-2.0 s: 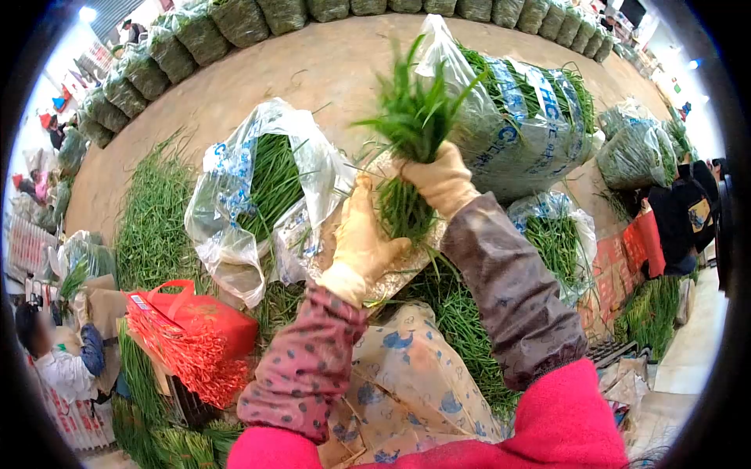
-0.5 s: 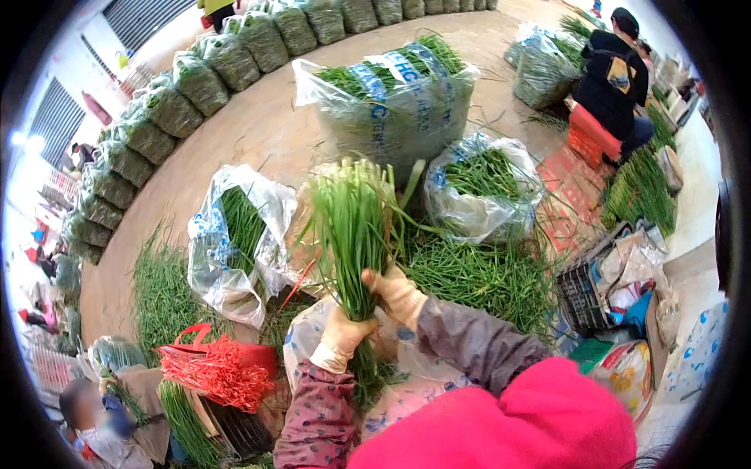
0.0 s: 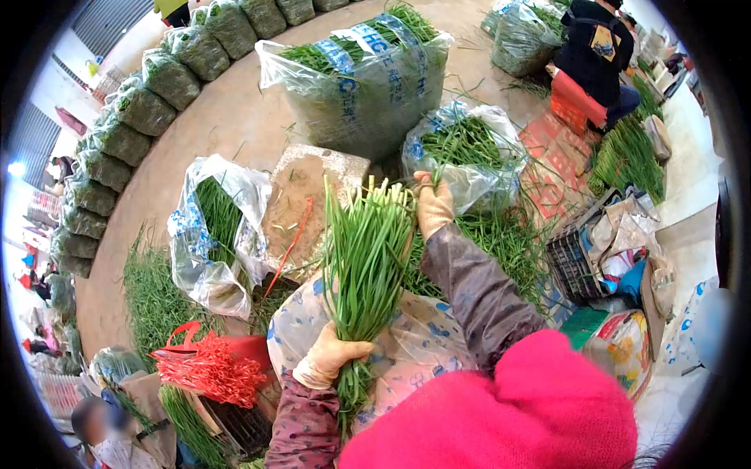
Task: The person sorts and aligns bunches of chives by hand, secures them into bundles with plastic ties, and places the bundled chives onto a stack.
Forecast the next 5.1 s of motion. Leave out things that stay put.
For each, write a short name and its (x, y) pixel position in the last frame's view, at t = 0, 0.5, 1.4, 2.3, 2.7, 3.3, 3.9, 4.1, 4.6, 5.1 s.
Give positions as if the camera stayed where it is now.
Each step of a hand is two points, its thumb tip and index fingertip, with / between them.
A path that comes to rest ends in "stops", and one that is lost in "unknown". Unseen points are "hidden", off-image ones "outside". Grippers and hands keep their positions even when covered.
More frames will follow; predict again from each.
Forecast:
bunch of green chives: (359, 281) (357, 290) (377, 319) (366, 321) (374, 320) (371, 318) (354, 319) (357, 319) (354, 316) (346, 322)
left hand: (374, 344)/(373, 323) (360, 354)/(356, 328) (335, 343)/(367, 307) (321, 368)/(345, 326) (320, 366)/(343, 329) (325, 371)/(341, 323) (346, 388)/(341, 358) (351, 387)/(348, 359) (352, 385)/(355, 359) (349, 388)/(353, 364)
right hand: (426, 174)/(418, 175) (404, 258)/(402, 236) (409, 271)/(413, 239) (416, 298)/(400, 283) (467, 223)/(460, 222) (412, 257)/(410, 263) (391, 273)/(382, 247) (396, 240)/(397, 236) (376, 280)/(368, 246) (403, 232)/(413, 230)

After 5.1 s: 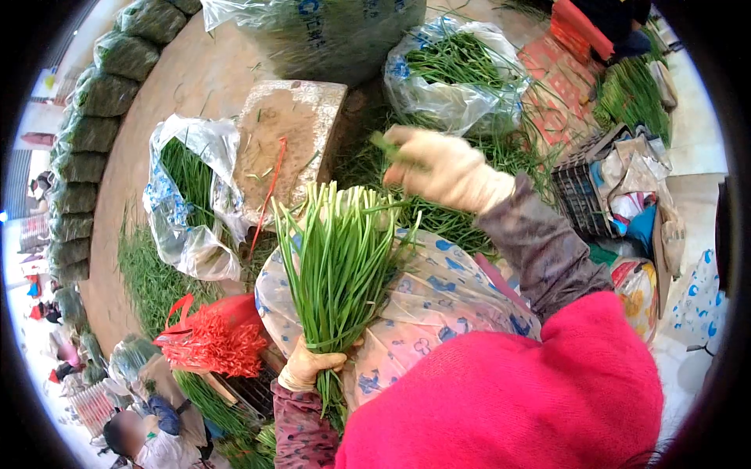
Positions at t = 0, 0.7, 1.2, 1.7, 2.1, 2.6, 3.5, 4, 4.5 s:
bunch of green chives: (334, 281) (350, 300) (334, 289) (309, 283) (315, 278) (346, 282) (322, 268) (293, 263) (294, 263)
left hand: (347, 360)/(349, 329) (336, 363)/(336, 336) (325, 356)/(326, 339) (313, 356)/(326, 333) (319, 352)/(329, 331) (328, 356)/(334, 338) (313, 345)/(328, 329) (306, 336)/(317, 298) (308, 325)/(318, 309)
right hand: (390, 170)/(404, 165) (497, 289)/(508, 290) (370, 234)/(348, 218) (426, 111)/(417, 120) (374, 205)/(361, 196) (357, 214)/(327, 185) (361, 195)/(354, 188) (431, 210)/(427, 206) (351, 330)/(349, 324)

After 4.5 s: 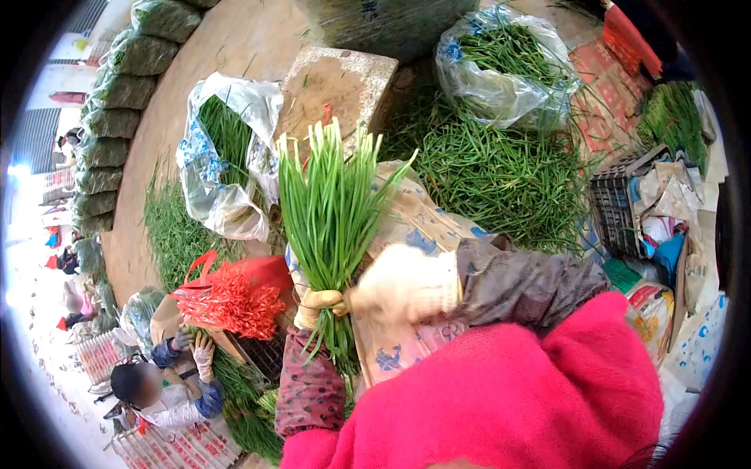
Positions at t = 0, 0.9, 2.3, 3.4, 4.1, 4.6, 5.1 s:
bunch of green chives: (329, 229) (398, 250) (399, 258) (394, 257) (397, 256) (405, 253) (417, 245)
left hand: (334, 293)/(346, 279) (361, 332)/(363, 280) (412, 283)/(389, 251) (409, 284)/(373, 248) (407, 284)/(384, 252) (415, 296)/(375, 246) (419, 297)/(382, 247)
right hand: (379, 304)/(377, 298) (410, 128)/(359, 158) (413, 205)/(412, 185) (460, 229)/(465, 210) (466, 190)/(460, 181) (452, 272)/(424, 200) (413, 230)/(401, 170)

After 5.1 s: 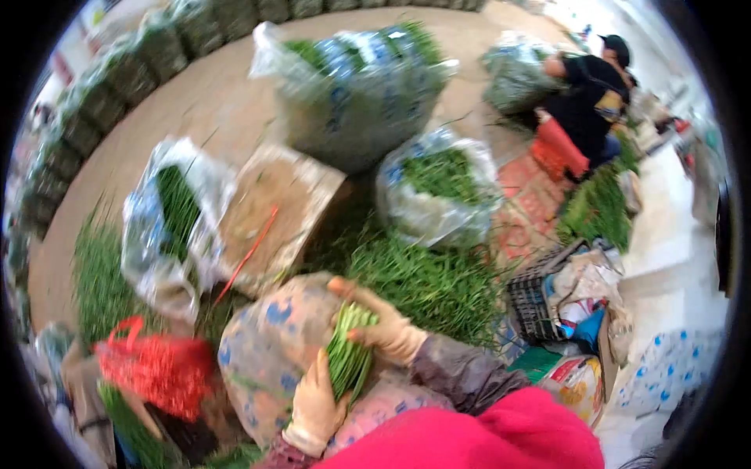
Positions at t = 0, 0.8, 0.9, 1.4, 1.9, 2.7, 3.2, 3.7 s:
bunch of green chives: (350, 349) (343, 344) (341, 341) (406, 108) (274, 367) (245, 355) (93, 280) (283, 208)
left hand: (349, 393)/(318, 350) (363, 374)/(317, 321) (356, 376)/(306, 321) (282, 382)/(237, 325) (234, 358)/(263, 285) (171, 325)/(161, 272) (103, 244)/(52, 202) (240, 238)/(224, 208)
right hand: (351, 338)/(340, 286) (329, 332)/(324, 295) (337, 303)/(335, 263) (424, 19)/outside (217, 338)/(186, 287) (269, 346)/(245, 313) (257, 283)/(222, 155) (313, 244)/(305, 195)

